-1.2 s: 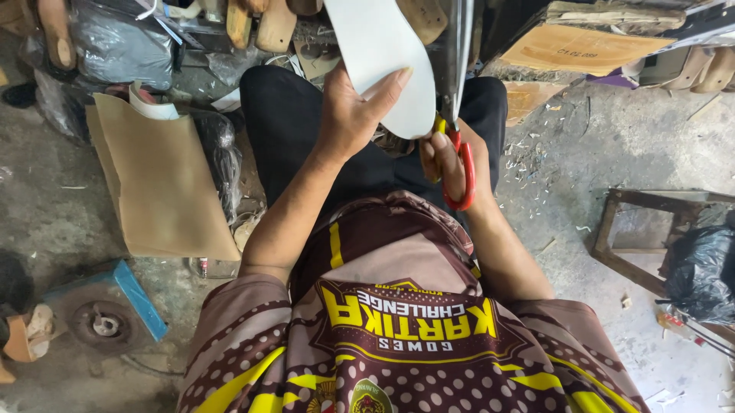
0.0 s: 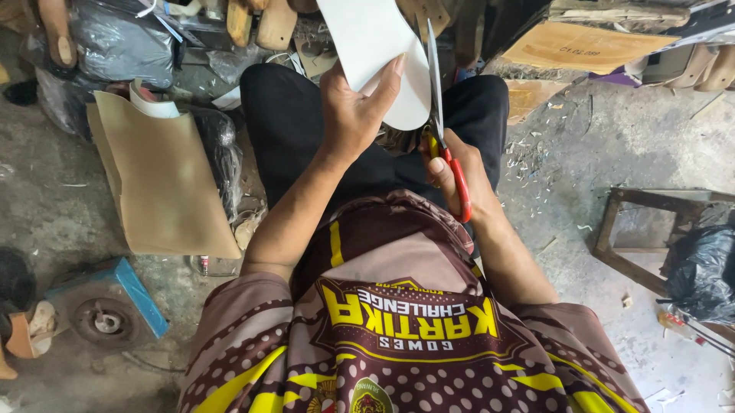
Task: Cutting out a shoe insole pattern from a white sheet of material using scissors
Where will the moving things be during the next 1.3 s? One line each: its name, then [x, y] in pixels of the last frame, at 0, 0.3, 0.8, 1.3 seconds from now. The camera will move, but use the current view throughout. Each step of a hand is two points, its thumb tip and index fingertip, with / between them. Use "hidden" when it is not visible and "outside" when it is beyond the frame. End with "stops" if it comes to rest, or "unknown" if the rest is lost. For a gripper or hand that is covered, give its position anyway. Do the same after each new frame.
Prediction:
scissors with red and yellow handles: [440, 128] [444, 123] [461, 109] [460, 108]
right hand: [432, 159]/[426, 160] [436, 151]/[426, 156] [425, 132]/[440, 150] [425, 137]/[438, 154]

